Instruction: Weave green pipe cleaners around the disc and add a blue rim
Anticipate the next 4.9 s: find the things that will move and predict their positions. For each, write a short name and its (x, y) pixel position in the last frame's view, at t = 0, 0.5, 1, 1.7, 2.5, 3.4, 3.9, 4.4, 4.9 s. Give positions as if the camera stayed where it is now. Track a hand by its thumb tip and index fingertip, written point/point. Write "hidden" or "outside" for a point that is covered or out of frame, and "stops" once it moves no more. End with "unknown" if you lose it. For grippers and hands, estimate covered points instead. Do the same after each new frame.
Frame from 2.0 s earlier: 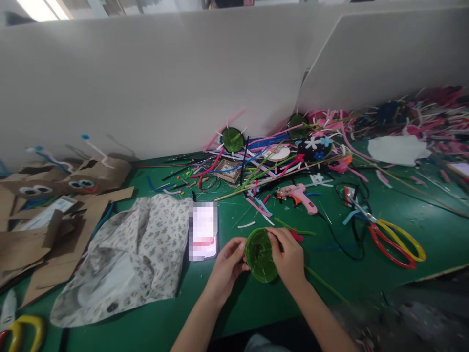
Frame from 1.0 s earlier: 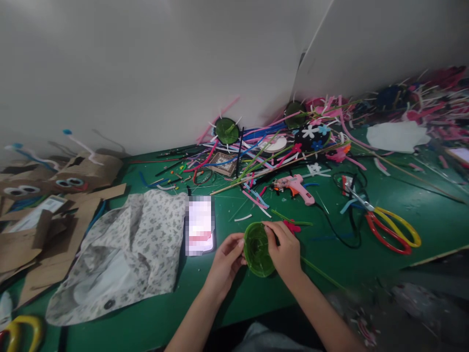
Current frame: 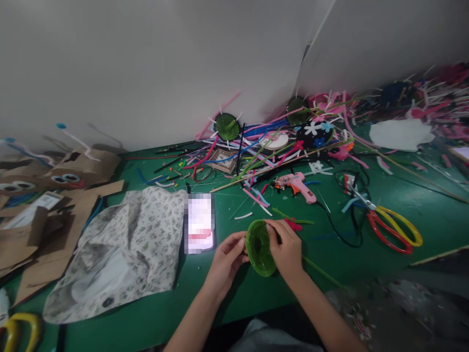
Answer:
green woven pipe cleaner disc: (261, 248) (261, 248) (262, 248) (263, 247) (249, 232) stops
left hand: (247, 241)/(249, 235) (247, 243)/(248, 236) (248, 242)/(249, 236) (250, 241)/(248, 231) (242, 216)/(244, 209) (243, 218)/(243, 207) (241, 216)/(236, 202) (240, 215)/(241, 208) (239, 214)/(239, 207)
right hand: (271, 227)/(264, 222) (271, 228)/(263, 222) (271, 228)/(264, 222) (275, 229)/(268, 222) (254, 213)/(246, 208) (273, 201)/(267, 199) (271, 196)/(266, 195) (278, 193)/(274, 189) (292, 188)/(304, 183)

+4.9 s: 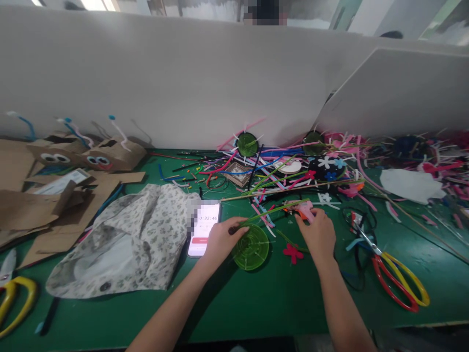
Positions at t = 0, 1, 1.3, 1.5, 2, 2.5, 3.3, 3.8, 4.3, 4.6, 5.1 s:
pink hot glue gun: (303, 210) (284, 217) stops
right hand: (299, 214)/(311, 211) (283, 223)/(288, 219) (283, 222)/(289, 221) (283, 222)/(288, 222) (283, 222)/(289, 223) (283, 222)/(289, 224) (283, 222)/(291, 227) stops

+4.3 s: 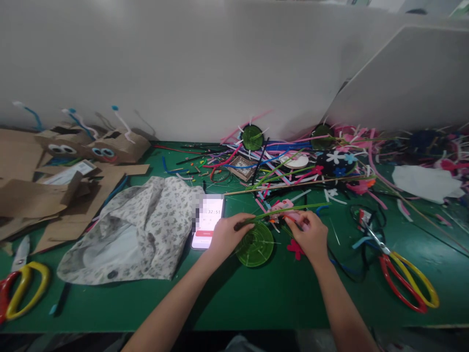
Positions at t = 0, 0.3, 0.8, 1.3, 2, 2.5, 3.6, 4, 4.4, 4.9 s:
right hand: (288, 218)/(299, 225) (287, 218)/(299, 226) (285, 219)/(297, 225) (288, 216)/(293, 213) (274, 226)/(270, 225) (275, 228)/(273, 231) (271, 225)/(267, 227) (270, 228)/(267, 231) (272, 233)/(268, 232) (276, 246)/(277, 234)

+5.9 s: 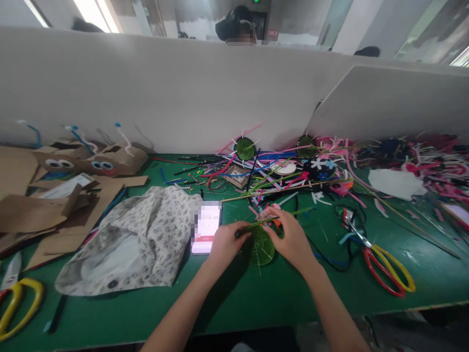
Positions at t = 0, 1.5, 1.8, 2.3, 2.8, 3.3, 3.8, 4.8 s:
pink hot glue gun: (273, 212) (281, 214) (281, 214) (281, 215) (281, 214) (281, 213) (285, 212) (289, 211)
right hand: (269, 227)/(268, 210) (283, 221)/(285, 213) (283, 220)/(285, 214) (283, 221)/(285, 214) (284, 221)/(286, 214) (282, 222)/(286, 214) (285, 222)/(290, 213) (292, 225)/(294, 217)

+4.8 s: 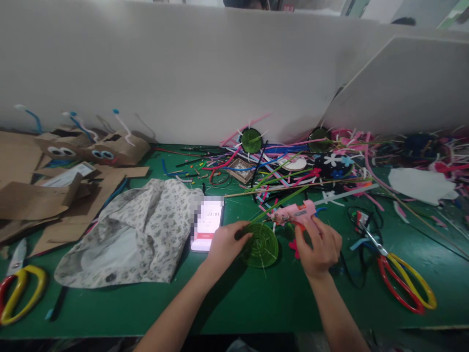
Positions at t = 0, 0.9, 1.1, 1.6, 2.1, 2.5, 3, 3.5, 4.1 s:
green woven pipe cleaner disc: (260, 245) (260, 245) (259, 245) (260, 246) (260, 246) (260, 246) (254, 251) stops
left hand: (249, 234)/(251, 224) (249, 234)/(253, 225) (250, 235)/(252, 223) (250, 235)/(256, 225) (249, 235)/(255, 223) (248, 235)/(255, 225) (250, 236)/(252, 228) (250, 234)/(250, 235) (251, 237)/(250, 237)
right hand: (300, 228)/(304, 220) (273, 222)/(268, 221) (275, 221)/(272, 221) (276, 229)/(274, 230) (275, 232)/(273, 233) (273, 236)/(269, 231) (265, 236)/(259, 231) (262, 233)/(263, 220) (268, 239)/(271, 223)

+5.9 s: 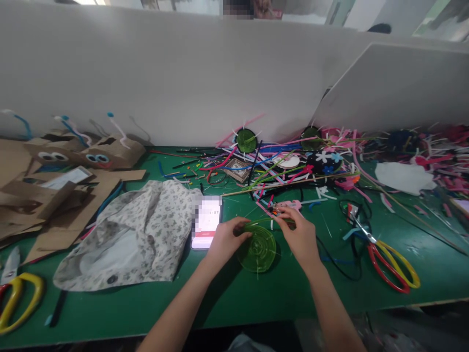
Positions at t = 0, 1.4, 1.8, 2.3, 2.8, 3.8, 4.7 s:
pink hot glue gun: (290, 208) (281, 216) (282, 216) (282, 217) (280, 214) stops
right hand: (278, 217)/(277, 210) (284, 223)/(285, 213) (284, 223)/(285, 213) (284, 223)/(285, 213) (279, 220)/(287, 207) (269, 230)/(269, 233) (274, 244)/(275, 234)

